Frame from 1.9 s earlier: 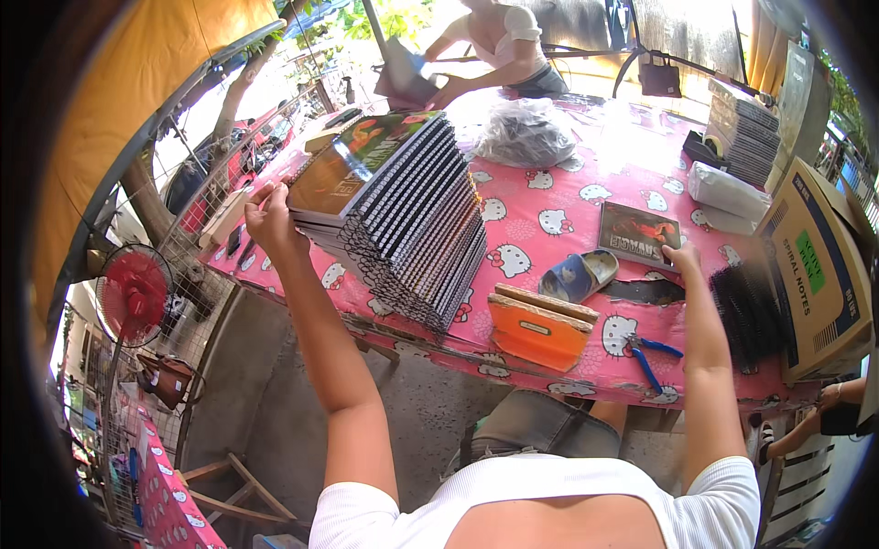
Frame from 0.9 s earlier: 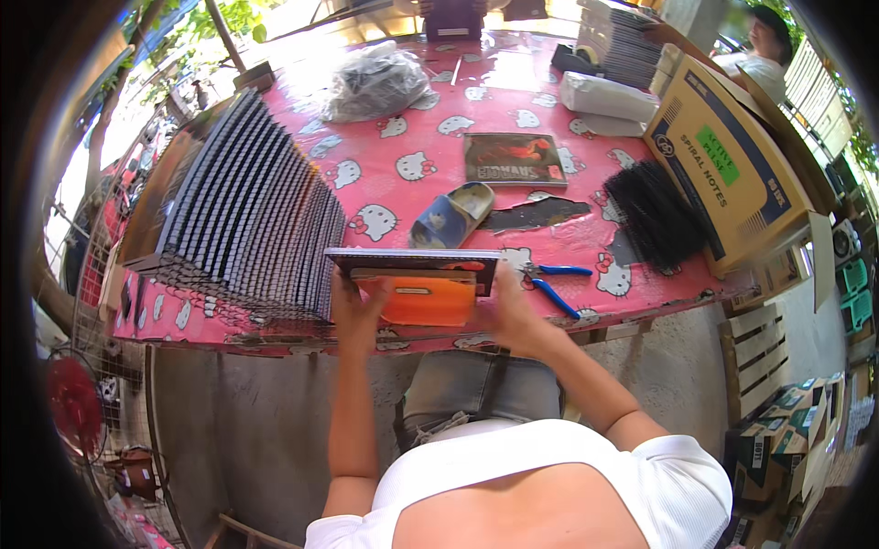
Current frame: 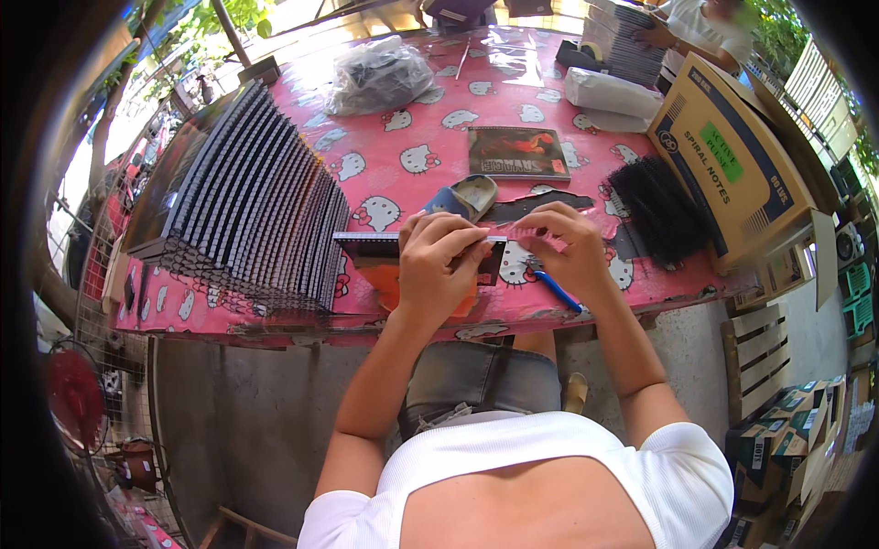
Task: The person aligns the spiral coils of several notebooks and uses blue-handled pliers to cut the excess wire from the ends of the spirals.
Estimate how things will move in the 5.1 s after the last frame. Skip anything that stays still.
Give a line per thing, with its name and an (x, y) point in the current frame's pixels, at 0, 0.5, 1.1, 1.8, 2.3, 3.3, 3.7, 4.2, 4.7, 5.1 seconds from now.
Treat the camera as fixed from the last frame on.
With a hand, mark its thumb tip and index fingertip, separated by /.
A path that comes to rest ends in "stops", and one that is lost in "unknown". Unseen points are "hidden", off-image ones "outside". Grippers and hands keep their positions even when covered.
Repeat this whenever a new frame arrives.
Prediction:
dark basketball-cover notebook: (416, 253) (417, 254) (411, 260) (422, 259) (425, 258) (428, 251) (416, 247) (355, 242) (399, 251) (402, 253)
black spiral coil: (533, 235) (530, 238) (511, 252) (522, 243) (499, 231) (466, 226) (412, 221) (424, 182) (460, 246) (462, 250)
blue slipper: (461, 200) (461, 200) (461, 200) (511, 208) (486, 175) (460, 202) stops
blue-handled pliers: (552, 284) (552, 284) (552, 284) (552, 284) (552, 284) (552, 284) (552, 284) (552, 284) (525, 295) (491, 325)
left hand: (488, 244)/(484, 231) (480, 246)/(467, 225) (478, 262)/(471, 222) (468, 255)/(447, 240) (438, 252)/(406, 221) (374, 237)/(358, 210) (379, 236)/(367, 213) (354, 218)/(327, 217) (455, 298)/(437, 300) (458, 304)/(442, 301)
right hand: (522, 236)/(520, 222) (514, 252)/(509, 229) (494, 248)/(497, 233) (534, 231)/(523, 200) (497, 205)/(484, 181) (503, 221)/(496, 186) (404, 268)/(407, 229) (586, 261)/(593, 250) (529, 301)/(536, 273) (499, 338)/(499, 306)

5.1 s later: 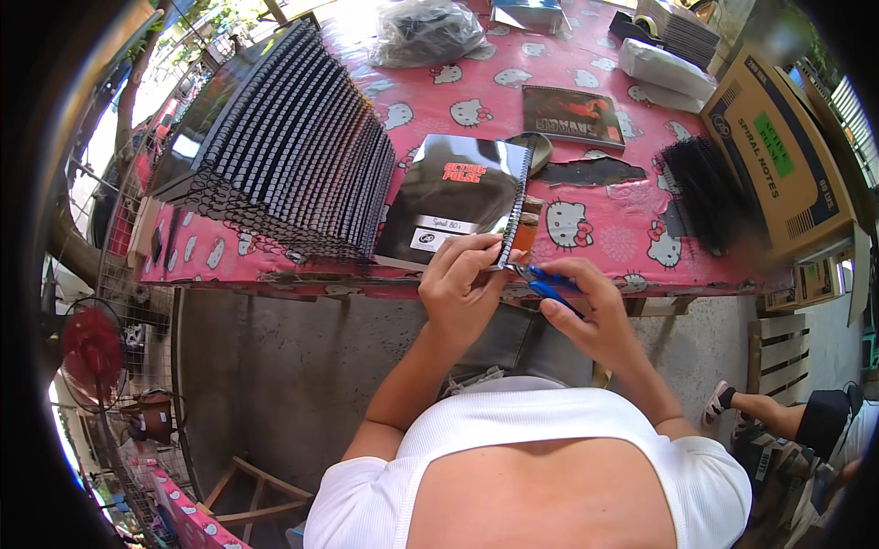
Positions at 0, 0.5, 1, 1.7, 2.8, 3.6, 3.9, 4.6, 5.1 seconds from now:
dark basketball-cover notebook: (456, 200) (451, 198) outside (213, 106) stops
dark basketball-cover notebook: (573, 115) (573, 115) (573, 115) (573, 115) (487, 193) (471, 201) stops
black spiral coil: (516, 206) (526, 205) (428, 151) (251, 85) hidden hidden hidden hidden hidden
black spiral coil: hidden hidden hidden hidden hidden (662, 168) (596, 198) (586, 199) (583, 199)
blue-handled pliers: (547, 284) (615, 235) (621, 247) stops
left hand: (510, 260)/(495, 255) (520, 260)/(511, 248) (122, 205)/(139, 189) (130, 355)/(117, 328) (424, 191)/(412, 157) (538, 202)/(530, 158) (536, 205)/(529, 185) stops
right hand: (549, 300)/(552, 266) (618, 247)/(625, 211) outside (577, 79)/(590, 83) (546, 233)/(539, 205) (657, 174)/(662, 165) (590, 204)/(574, 184) (573, 204)/(574, 186) (572, 217)/(566, 199)

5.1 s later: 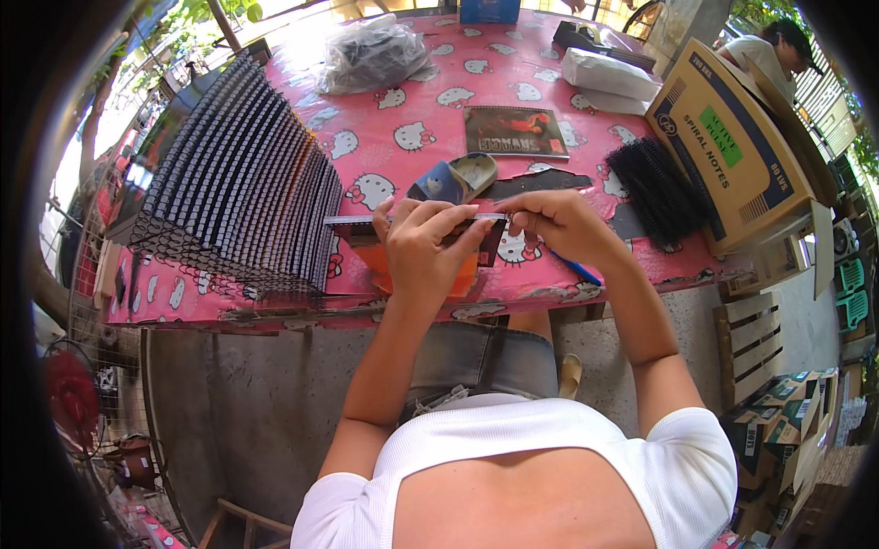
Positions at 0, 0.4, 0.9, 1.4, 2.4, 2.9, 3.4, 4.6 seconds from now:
dark basketball-cover notebook: (415, 233) (414, 232) (414, 241) (426, 231) (445, 235) (450, 232) (426, 180) (411, 225)
black spiral coil: (525, 215) (523, 219) (514, 230) (507, 222) (475, 217) (458, 219) (431, 158) (470, 223)
blue slipper: (455, 181) (455, 181) (455, 181) (527, 181) (469, 145) (399, 175) (499, 191) (499, 191)
blue-handled pliers: (580, 269) (580, 269) (580, 269) (580, 269) (580, 269) (580, 269) (580, 269) (501, 288)
left hand: (483, 226)/(470, 209) (478, 230)/(461, 214) (478, 241)/(461, 219) (471, 231)/(442, 218) (410, 225)/(367, 207) (370, 219)/(352, 196) (383, 157)/(344, 160) (452, 271)/(454, 257)
right hand: (515, 234)/(508, 217) (506, 228)/(506, 208) (493, 186)/(480, 161) (525, 201)/(510, 182) (462, 190)/(436, 164) (429, 194)/(407, 172) (532, 229)/(541, 184) (490, 298)/(499, 263)

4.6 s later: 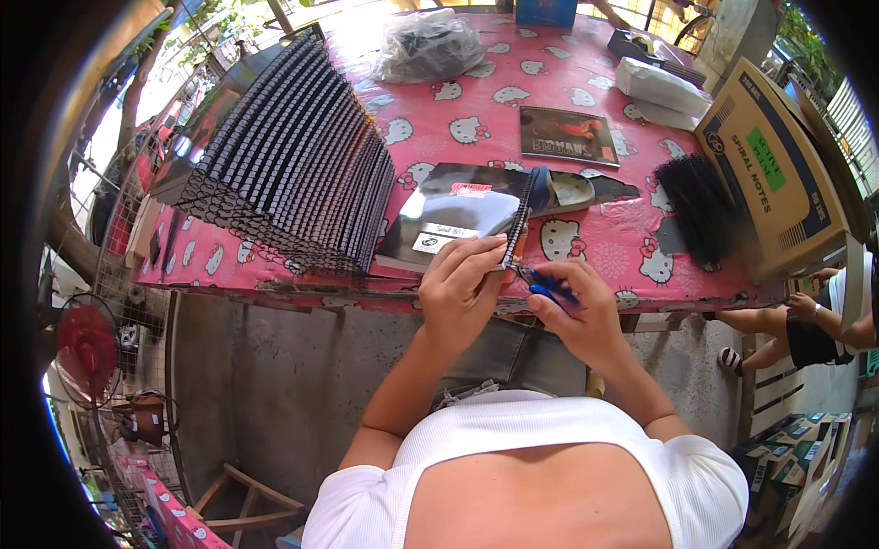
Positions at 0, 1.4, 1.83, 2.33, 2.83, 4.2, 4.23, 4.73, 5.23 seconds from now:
dark basketball-cover notebook: (460, 217) (221, 109) (212, 115) stops
dark basketball-cover notebook: (567, 136) (573, 134) (564, 116) (489, 186) (478, 217) (467, 217) (466, 218) (470, 220) (476, 217)
black spiral coil: (521, 220) (185, 116) hidden hidden hidden hidden hidden hidden hidden
black spiral coil: hidden hidden hidden hidden (669, 191) (563, 217) (563, 217) (575, 224) (573, 215)
blue-handled pliers: (545, 285) (595, 263) stops
left hand: (499, 265)/(502, 250) (151, 165)/(147, 170) (208, 244)/(153, 225) (406, 201)/(406, 183) (459, 243)/(368, 187) (530, 224)/(516, 205) (530, 223)/(516, 205) (530, 228)/(514, 207) (525, 224)/(503, 206)
right hand: (533, 295)/(545, 262) (604, 150)/(613, 145) (601, 136)/(614, 130) (540, 234)/(539, 202) (638, 191)/(646, 176) (550, 229)/(560, 202) (550, 225)/(559, 200) (571, 179)/(566, 168) (579, 203)/(574, 181)

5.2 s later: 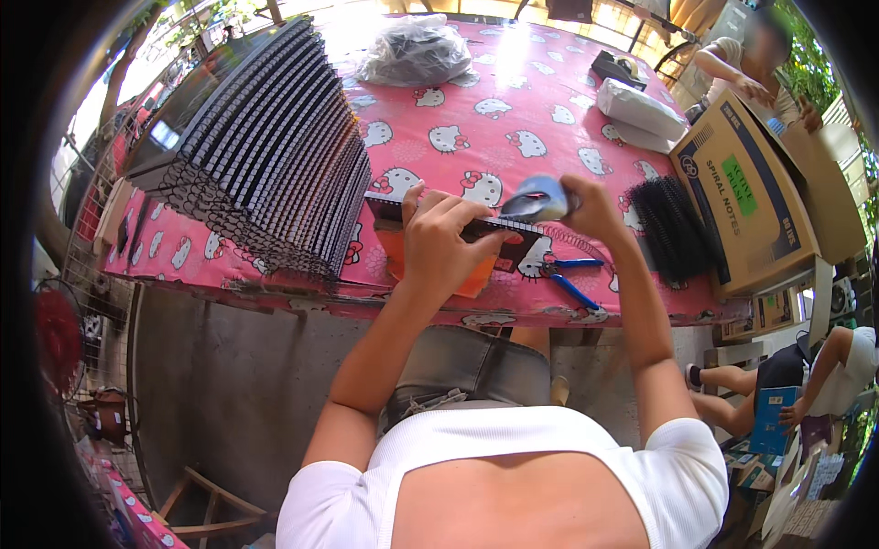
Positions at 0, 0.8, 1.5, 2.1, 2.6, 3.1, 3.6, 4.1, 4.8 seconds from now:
dark basketball-cover notebook: (456, 229) (461, 238) (463, 232) (426, 223) (424, 227) (457, 94) (199, 101) (184, 119) (184, 119)
black spiral coil: (552, 233) (506, 228) (474, 215) (487, 220) (485, 239) (459, 13) (236, 101) (225, 96) (225, 96)
blue slipper: (538, 202) (498, 180) (557, 170) (561, 192) stops
blue-handled pliers: (569, 276) (569, 276) (569, 276) (533, 306) (533, 288) (576, 273) stops
clear plastic bag of black coils: (415, 54) (415, 54) (415, 54) (415, 54) (415, 54) (415, 54) (415, 54) (399, 64) (438, 65)
left hand: (504, 240)/(484, 220) (436, 219)/(392, 193) (400, 202)/(392, 188) (477, 286)/(470, 275) (471, 285)/(470, 275) (176, 288)/(151, 251) (105, 149)/(139, 143) (221, 309)/(225, 304) (260, 319)/(266, 314)
right hand: (555, 222)/(552, 200) (505, 194)/(485, 164) (578, 190)/(580, 165) (526, 317)/(534, 280) (535, 299)/(534, 289) (539, 51)/(527, 10) (289, 16)/(289, 12) (420, 81)/(429, 79) (504, 67)/(508, 70)

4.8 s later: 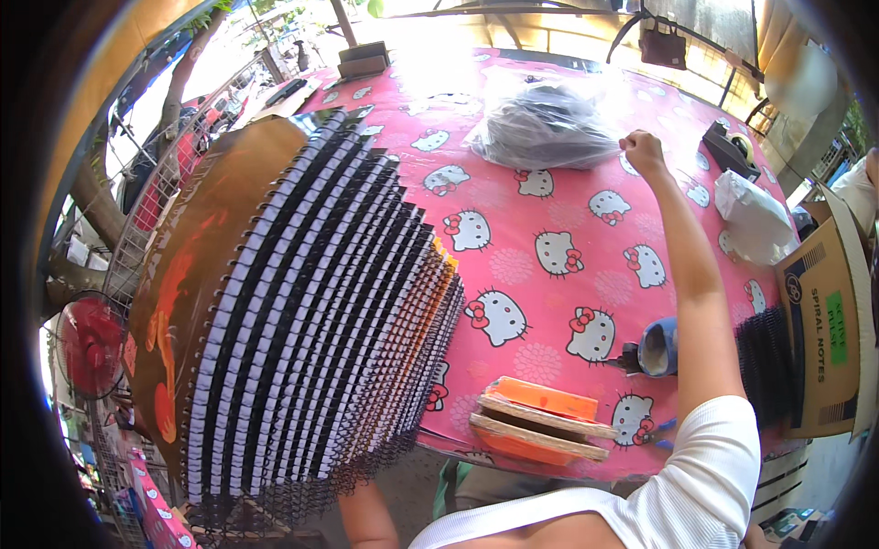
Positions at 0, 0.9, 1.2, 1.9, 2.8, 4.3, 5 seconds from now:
clear plastic bag of black coils: (543, 126) (599, 164) (568, 149) (598, 157) (603, 150) (603, 156) (600, 144)
orange wooden notebook holder: (541, 420) (561, 419) (523, 394) (539, 382) stops
left hand: (324, 417)/(331, 407) (613, 128)/(591, 106) (552, 144)/(538, 131) (559, 142)/(552, 142) (558, 72)/(553, 68) (592, 91)/(549, 112) (520, 85)/(499, 54)
right hand: (620, 140)/(624, 142) (606, 193)/(592, 191) (583, 178)/(580, 173) (642, 156)/(645, 148) (673, 125)/(680, 107) (646, 121)/(664, 121) (684, 69)/(689, 74)

